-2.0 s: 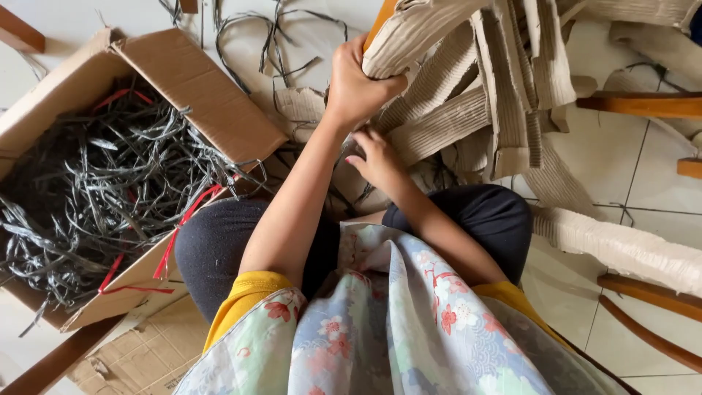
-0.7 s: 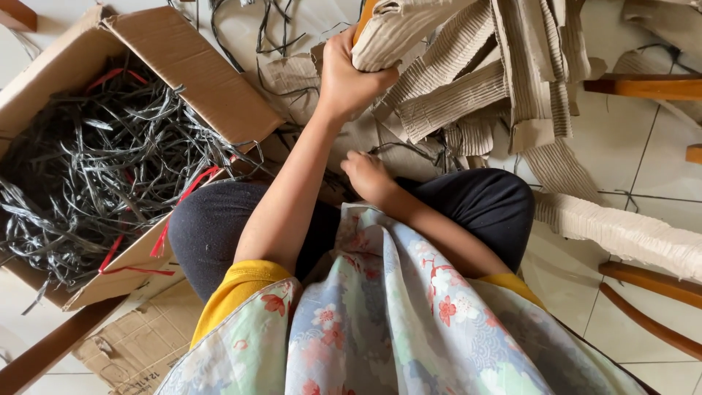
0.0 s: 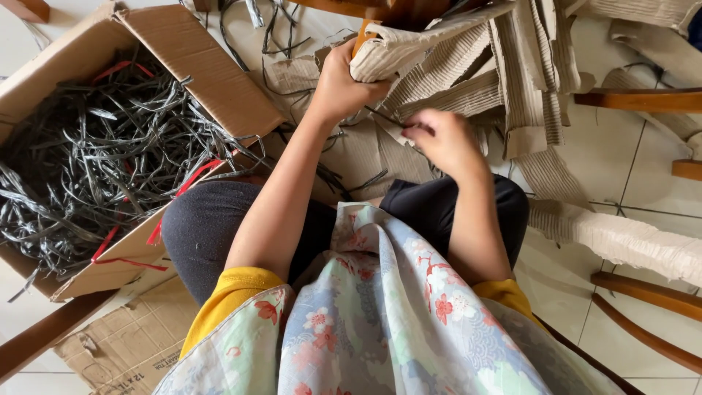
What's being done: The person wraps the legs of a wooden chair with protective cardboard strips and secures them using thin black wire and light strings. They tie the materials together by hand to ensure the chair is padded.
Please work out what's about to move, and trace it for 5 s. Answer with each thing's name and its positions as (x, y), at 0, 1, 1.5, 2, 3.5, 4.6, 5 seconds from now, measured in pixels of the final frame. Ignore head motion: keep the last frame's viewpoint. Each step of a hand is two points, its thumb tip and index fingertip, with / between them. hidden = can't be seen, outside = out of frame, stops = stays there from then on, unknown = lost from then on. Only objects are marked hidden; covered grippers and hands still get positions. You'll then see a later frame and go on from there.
corrugated cardboard strip: (393, 49) (375, 70) (356, 65) (353, 65) (329, 36) stops
grey-black plastic string: (387, 117) (435, 50) hidden hidden (404, 84) (400, 72) (392, 77)
left hand: (387, 82)/(380, 65) (364, 63)/(344, 54) (357, 53)/(357, 49) (341, 23)/(334, 39) (394, 76)/(405, 61) (383, 57)/(389, 42) (382, 52)/(388, 33)
right hand: (405, 135)/(403, 129) (440, 67)/(439, 60) (391, 73)/(394, 43) (356, 44)/(371, 62) (386, 120)/(384, 128) (402, 79)/(407, 88) (443, 98)/(404, 90)

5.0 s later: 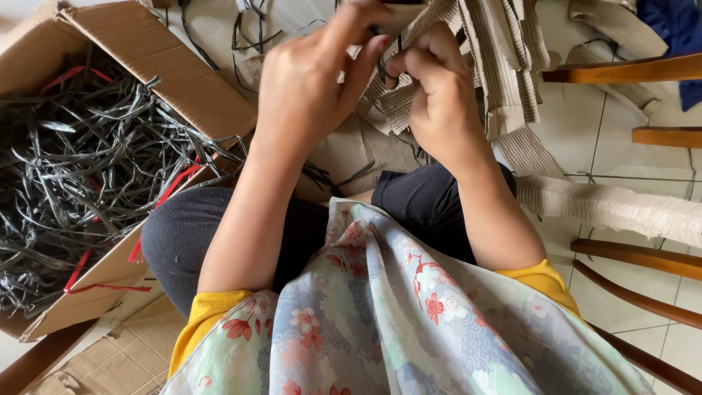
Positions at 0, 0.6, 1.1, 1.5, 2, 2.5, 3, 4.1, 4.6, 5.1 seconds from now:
grey-black plastic string: (386, 64) (366, 61) (337, 45) (357, 32) (352, 35) (374, 44) (355, 35) (347, 45) (357, 35) (350, 41)
left hand: (378, 37)/(384, 16) (330, 68)/(339, 59) outside/(311, 3) outside/(295, 1) (328, 29)/(348, 34) (375, 43)/(373, 42) (354, 43)/(337, 60) (345, 56)/outside (352, 51)/outside (348, 49)/(311, 11)
right hand: (436, 83)/(397, 77) (410, 66)/(396, 56) (334, 113)/(336, 117) (406, 54)/(406, 78) (389, 59)/(398, 70) (364, 110)/(368, 113) (366, 60)/(378, 32) (358, 48)/(361, 34) (375, 42)/(374, 34) (361, 52)/(365, 51)

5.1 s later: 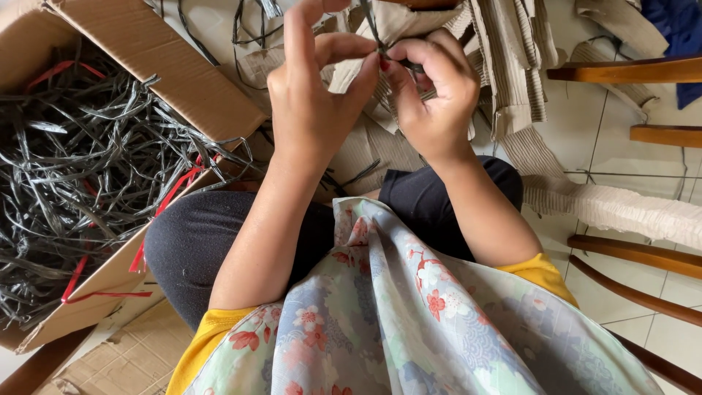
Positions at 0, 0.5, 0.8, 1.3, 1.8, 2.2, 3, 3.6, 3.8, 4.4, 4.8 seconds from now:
grey-black plastic string: hidden hidden hidden (316, 168) (304, 150) (344, 126) (380, 121) (410, 103) (424, 117) (402, 74) (377, 91)
left hand: (374, 55)/(341, 17) (374, 63)/(337, 19) (364, 60)/(325, 17) (360, 24)/(319, 6) (355, 209)/(326, 170) (317, 141)/(311, 129) (375, 118)/(376, 118) (329, 100)/(332, 87) (314, 68)/(318, 62) (298, 32)/(307, 13) (309, 100)/(314, 119)
right hand: (389, 59)/(391, 57) (390, 70)/(386, 57) (403, 72)/(397, 63) (425, 59)/(425, 56) (314, 161)/(319, 150) (349, 134)/(348, 129) (376, 134)/(374, 132) (446, 81)/(451, 75) (406, 77)/(404, 70) (382, 68)/(383, 70) (387, 96)/(380, 87)

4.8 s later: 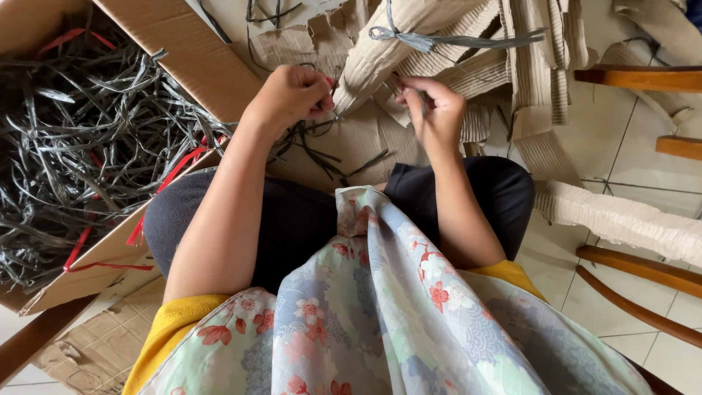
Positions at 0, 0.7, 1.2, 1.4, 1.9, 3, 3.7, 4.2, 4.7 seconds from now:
grey-black plastic string: (397, 83) (384, 111) (389, 98) (374, 93) (376, 84) (359, 89) (363, 79) (376, 76) (376, 84)
left hand: (326, 89)/(329, 108) (373, 108)/(365, 121) (372, 105)/(376, 107) (361, 100)/(361, 93) (363, 82)/(359, 81) (329, 70)/(337, 80) (325, 71)/(330, 71) (369, 88)/(371, 97) (371, 85)/(378, 90)
right hand: (406, 89)/(400, 80) (374, 123)/(375, 113) (381, 129)/(379, 112) (377, 110)/(380, 106) (374, 104)/(364, 99) (370, 125)/(377, 135) (391, 80)/(397, 87) (393, 85)/(402, 93) (376, 128)/(389, 136)

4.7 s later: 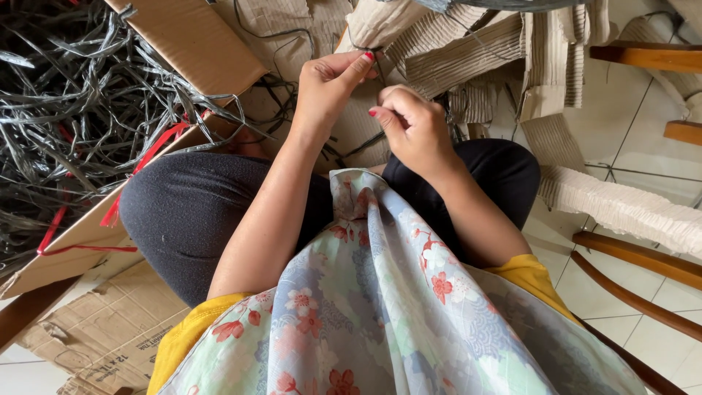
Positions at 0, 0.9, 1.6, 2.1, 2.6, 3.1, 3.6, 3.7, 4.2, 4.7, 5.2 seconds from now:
grey-black plastic string: hidden hidden hidden hidden hidden hidden (321, 147) (321, 147) (321, 147) (320, 139) (336, 115)
left hand: (370, 58)/(377, 63) (375, 61)/(371, 64) (366, 63)/(367, 71) (365, 75)/(357, 75) (357, 70)/(364, 68) (348, 69)/(354, 68) (344, 66)/(346, 65) (343, 66)/(345, 66) (314, 65)/(322, 54) (299, 88)/(292, 91) (294, 115)/(342, 100)
right hand: (375, 108)/(388, 117) (374, 73)/(376, 67) (379, 73)/(375, 57) (379, 63)/(396, 51) (380, 66)/(392, 55) (375, 71)/(384, 56) (397, 58)/(394, 58) (403, 51)/(400, 54) (387, 76)/(402, 63) (328, 151)/(339, 134) (350, 121)/(341, 128)

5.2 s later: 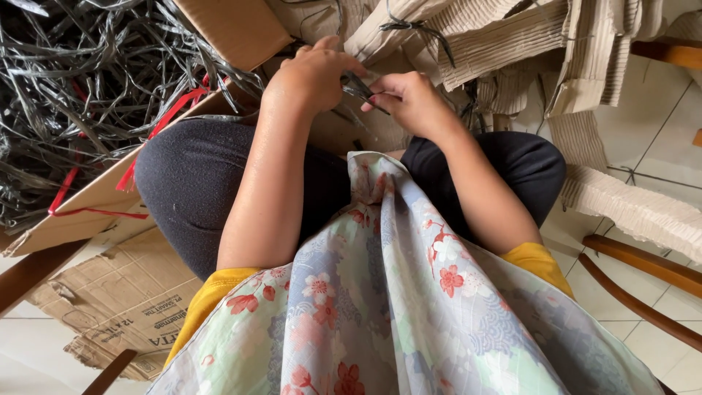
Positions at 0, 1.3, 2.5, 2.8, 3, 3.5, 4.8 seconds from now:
grey-black plastic string: (362, 90) (394, 80) (423, 53) (441, 37) outside outside (427, 37)
left hand: (315, 88)/(366, 75) (369, 77)/(371, 97) (373, 37)/(377, 14) (392, 24)/outside (384, 28)/outside outside (416, 30)/(409, 41)
right hand: (373, 99)/(363, 105) (379, 106)/(373, 92) (426, 89)/(420, 86) (454, 86)/(440, 68) (491, 38)/(477, 17) outside (414, 72)/(415, 83)

